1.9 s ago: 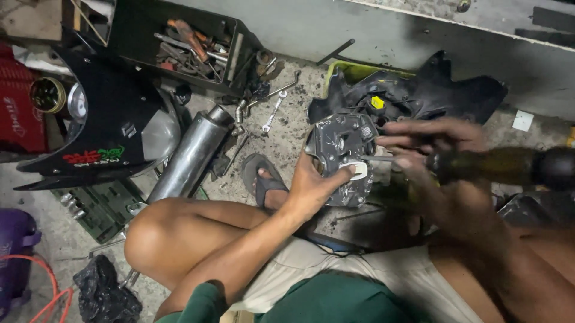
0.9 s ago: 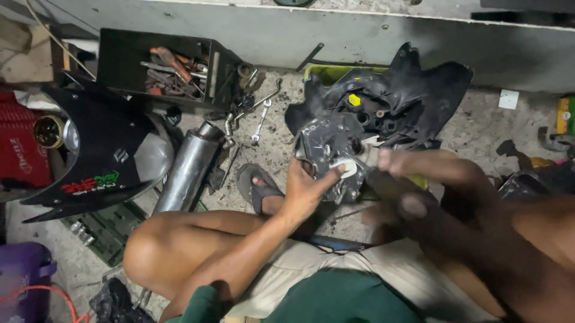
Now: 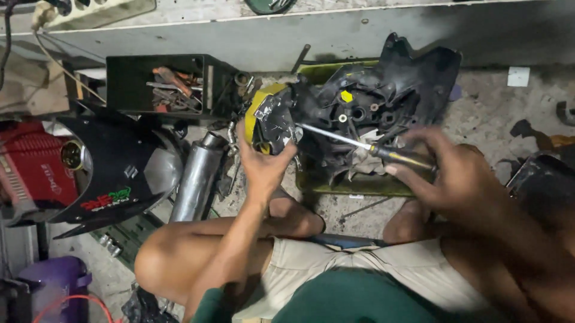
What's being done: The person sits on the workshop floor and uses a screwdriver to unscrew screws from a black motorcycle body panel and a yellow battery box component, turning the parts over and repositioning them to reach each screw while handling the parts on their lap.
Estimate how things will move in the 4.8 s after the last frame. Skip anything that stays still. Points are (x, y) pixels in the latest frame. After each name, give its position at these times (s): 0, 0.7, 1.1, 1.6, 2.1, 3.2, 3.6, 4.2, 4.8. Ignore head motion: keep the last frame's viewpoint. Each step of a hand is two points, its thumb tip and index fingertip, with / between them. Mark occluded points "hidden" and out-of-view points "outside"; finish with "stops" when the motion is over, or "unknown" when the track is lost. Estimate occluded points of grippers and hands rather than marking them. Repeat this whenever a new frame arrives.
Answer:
yellow and dark gray plastic housing: (271, 119) (265, 112) (274, 117) (274, 122) (273, 127) (278, 129) (270, 123) (274, 127) (272, 120)
screwdriver with black and yellow handle: (373, 149) (367, 155) (370, 159) (373, 154) (372, 161) (379, 160) (369, 159) (372, 168) (374, 164)
left hand: (292, 145)/(259, 117) (283, 139)/(256, 109) (294, 141)/(267, 115) (291, 144)/(263, 118) (289, 147)/(259, 121) (294, 151)/(266, 128) (291, 149)/(253, 121) (294, 149)/(263, 124) (290, 146)/(256, 119)
right hand: (403, 174)/(407, 156) (390, 171)/(392, 147) (389, 175)/(382, 153) (393, 168)/(385, 155) (394, 167)/(377, 166) (398, 171)/(389, 162) (387, 179)/(382, 155) (389, 184)/(382, 167) (389, 180)/(378, 167)

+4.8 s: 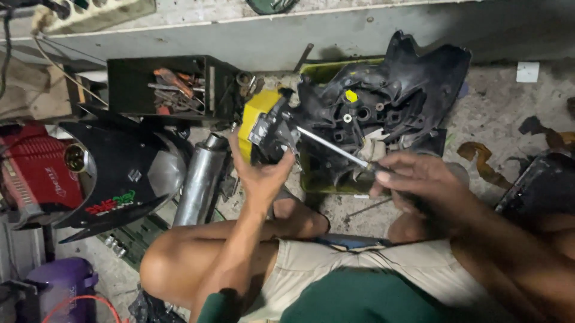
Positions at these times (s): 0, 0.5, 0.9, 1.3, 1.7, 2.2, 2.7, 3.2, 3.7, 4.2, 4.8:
yellow and dark gray plastic housing: (268, 127) (269, 131) (262, 130) (258, 127) (276, 132) (268, 139) (254, 128) (261, 133) (254, 137) (266, 143) (339, 150)
screwdriver with black and yellow handle: (371, 168) (366, 168) (363, 166) (362, 165) (368, 166) (364, 182) (376, 140) (313, 1) (296, 5) (289, 22) (352, 164)
left hand: (287, 152)/(252, 126) (287, 153)/(252, 129) (285, 151)/(251, 131) (279, 149)/(243, 125) (294, 156)/(255, 126) (289, 162)/(257, 132) (244, 129)/(245, 131) (223, 139)/(248, 119) (214, 151)/(239, 122) (210, 148)/(246, 113) (296, 144)/(315, 128)
right hand: (387, 184)/(375, 170) (386, 178)/(375, 170) (383, 184)/(378, 162) (394, 187)/(372, 160) (383, 187)/(377, 160) (380, 198)/(363, 176) (391, 152)/(385, 134) (311, 14)/(302, 2) (302, 19)/(290, 5) (282, 30)/(276, 22) (353, 166)/(338, 153)

